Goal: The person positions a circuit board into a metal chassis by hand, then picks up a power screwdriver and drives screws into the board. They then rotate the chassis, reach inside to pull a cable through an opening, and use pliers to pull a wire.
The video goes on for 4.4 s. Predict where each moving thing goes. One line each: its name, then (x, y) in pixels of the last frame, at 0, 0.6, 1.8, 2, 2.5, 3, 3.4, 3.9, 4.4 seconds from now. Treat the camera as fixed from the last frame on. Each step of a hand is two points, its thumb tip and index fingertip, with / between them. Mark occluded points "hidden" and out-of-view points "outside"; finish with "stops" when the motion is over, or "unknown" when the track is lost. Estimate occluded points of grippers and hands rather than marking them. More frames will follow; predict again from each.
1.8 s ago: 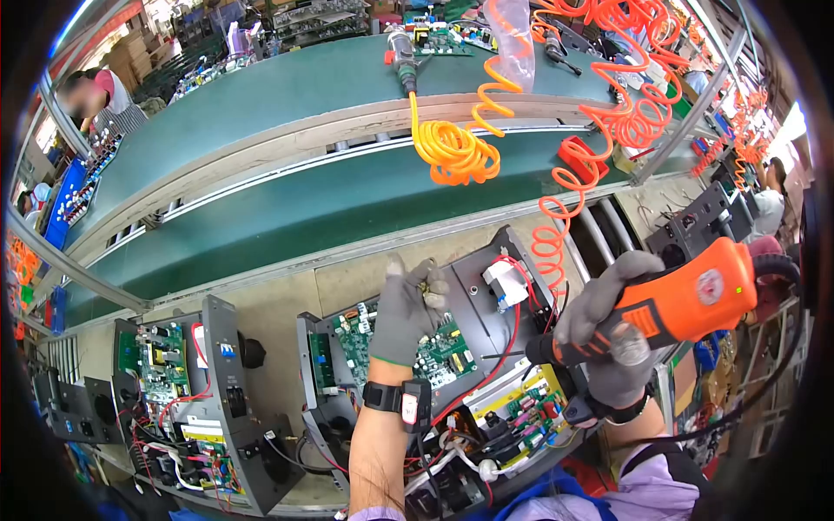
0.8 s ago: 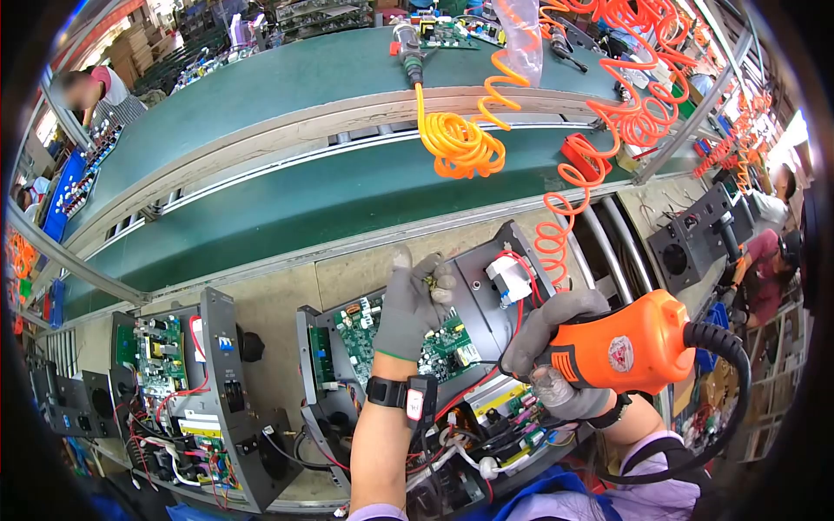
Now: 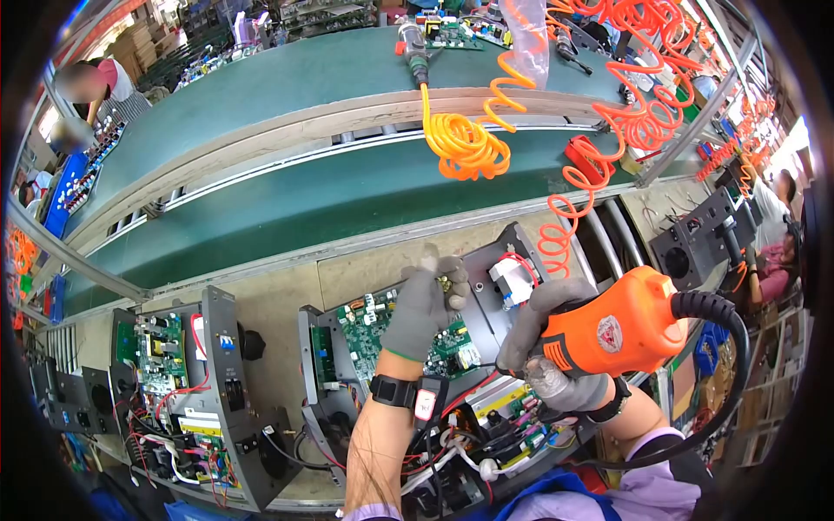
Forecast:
orange electric screwdriver: (599, 335) (589, 322) (571, 319) (564, 324) (588, 298) (584, 291) (588, 295) (566, 322) (739, 338)
left hand: (431, 244)/(456, 262) (501, 357)/(506, 334) (509, 358)/(512, 326) (507, 362)/(510, 332) (508, 366)/(511, 339) (507, 365)/(515, 329) (511, 362)/(512, 320) (509, 341)/(529, 299) (432, 376)/(443, 357)
right hand: (520, 372)/(530, 301) (519, 356)/(534, 298) (517, 378)/(511, 328) (514, 404)/(504, 332) (529, 365)/(526, 310) (530, 364)/(528, 300) (536, 367)/(528, 298) (511, 380)/(511, 328) (742, 368)/(741, 287)

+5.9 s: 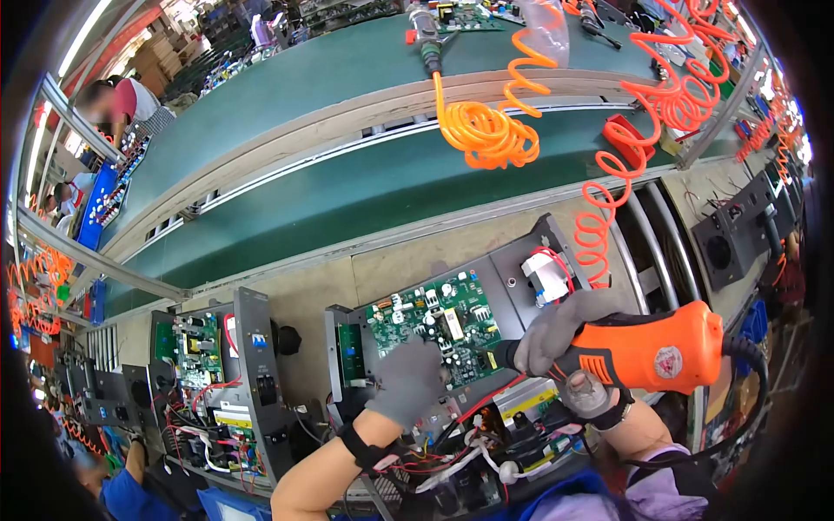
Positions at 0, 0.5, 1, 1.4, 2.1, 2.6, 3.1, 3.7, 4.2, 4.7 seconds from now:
orange electric screwdriver: (625, 352) (595, 337) (713, 413) hidden hidden hidden (312, 186) (302, 199) (291, 204) (266, 218)
left hand: (445, 375)/(426, 364) (442, 372)/(429, 361) (409, 412)/(427, 399) (431, 464)/(446, 464) (397, 471)/(436, 464) (381, 358)/(378, 366) (386, 370)/(382, 373) (387, 371)/(382, 375) (389, 373)/(383, 378) (391, 375)/(387, 381)
right hand: (573, 396)/(581, 317) (534, 370)/(538, 298) (719, 442)/(738, 307) unknown

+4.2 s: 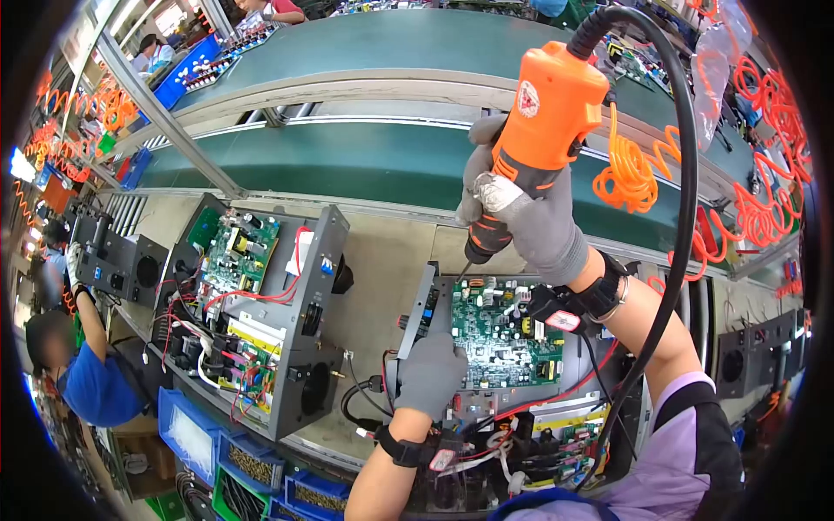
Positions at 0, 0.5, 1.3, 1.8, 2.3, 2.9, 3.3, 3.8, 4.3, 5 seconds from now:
orange electric screwdriver: (534, 146) (494, 144) (486, 142) (493, 156) (494, 166) (494, 159) (496, 165) (458, 150) (458, 162) (433, 159)
right hand: (482, 184)/(476, 133) (450, 182)/(447, 140) (447, 180)/(438, 144) (462, 175)/(451, 139) (474, 176)/(456, 136) (472, 174)/(458, 138) (473, 182)/(458, 134) (427, 178)/(418, 141) (430, 185)/(421, 141) (411, 190)/(400, 152)

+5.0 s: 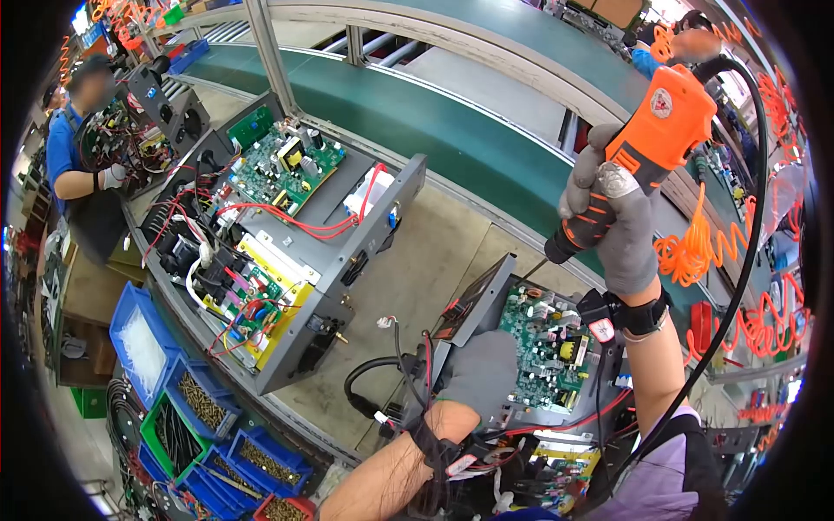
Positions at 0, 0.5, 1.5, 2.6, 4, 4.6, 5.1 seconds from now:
orange electric screwdriver: (635, 159) (640, 169) hidden hidden (674, 475) (648, 487) (626, 502)
left hand: (502, 358)/(501, 359) (501, 354)/(499, 356) (529, 479)/(529, 480) (480, 463)/(495, 463) (457, 436)/(489, 447) (449, 432)/(481, 445) (444, 432)/(478, 444)

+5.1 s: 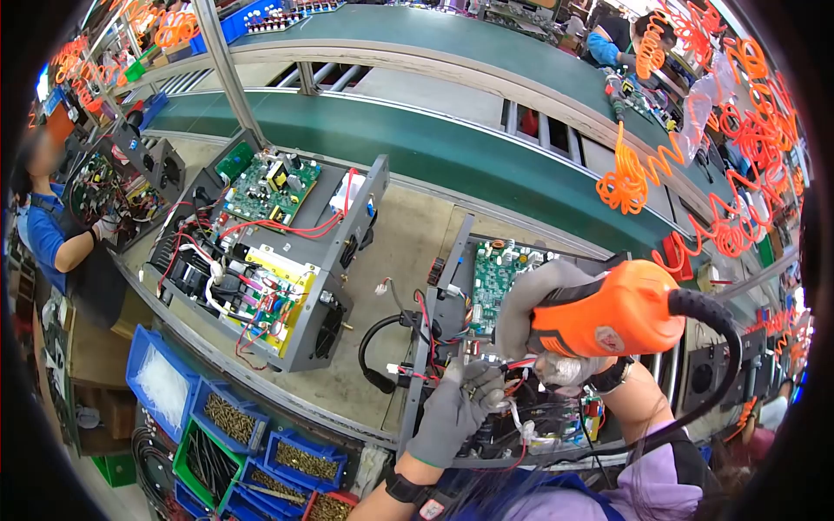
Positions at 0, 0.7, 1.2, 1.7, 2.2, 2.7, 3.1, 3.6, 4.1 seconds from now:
orange electric screwdriver: (593, 319) (686, 328) (681, 331) (699, 345) (676, 335) (706, 332) (705, 327) (611, 286) (577, 278)
right hand: (527, 363)/(509, 297) (688, 373)/(685, 253) (687, 368)/(684, 247) (710, 380)/(704, 268) (694, 372)/(674, 267) (728, 357)/(710, 269) (729, 347)/(711, 263) (586, 311)/(573, 242) (500, 319)/(518, 248)

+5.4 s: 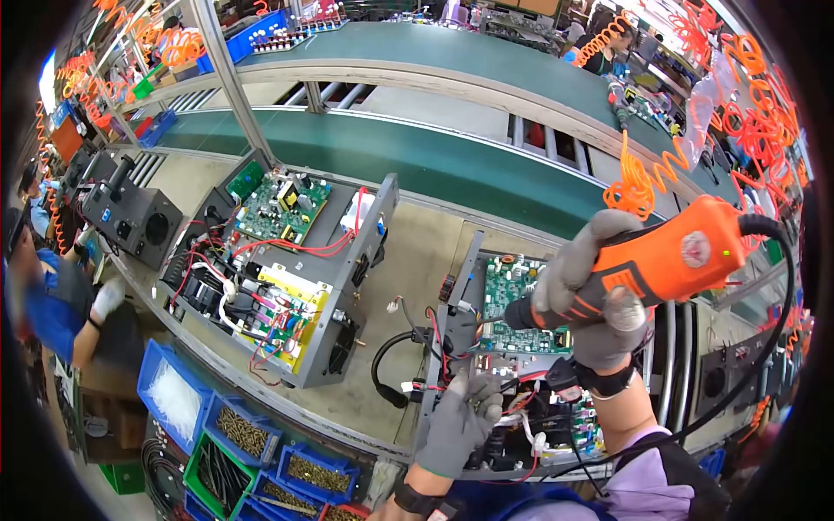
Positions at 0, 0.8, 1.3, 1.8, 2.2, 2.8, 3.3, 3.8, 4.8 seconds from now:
orange electric screwdriver: (632, 268) (655, 301) (765, 378) (773, 361) (725, 242) (686, 212) (653, 173) (713, 205) (686, 323)
handful of small brass screws: (474, 404) (477, 404) (530, 408) (564, 399) (557, 375) (557, 366) (555, 367) (530, 394) hidden
left hand: (457, 375)/(485, 378) (462, 376)/(486, 377) (523, 373)/(536, 374) (563, 368)/(575, 373) (560, 345)/(567, 359) (563, 344)/(568, 356) (556, 343)/(561, 355) (525, 366)/(533, 370) (265, 500)/(263, 491)
right hand: (616, 300)/(596, 218) (644, 332)/(626, 248) (769, 406)/(775, 328) (782, 381)/(784, 314) (707, 234)/(713, 210) (661, 209)/(672, 187) (632, 175)/(635, 170) (693, 206)/(690, 179) (720, 323)/(707, 297)

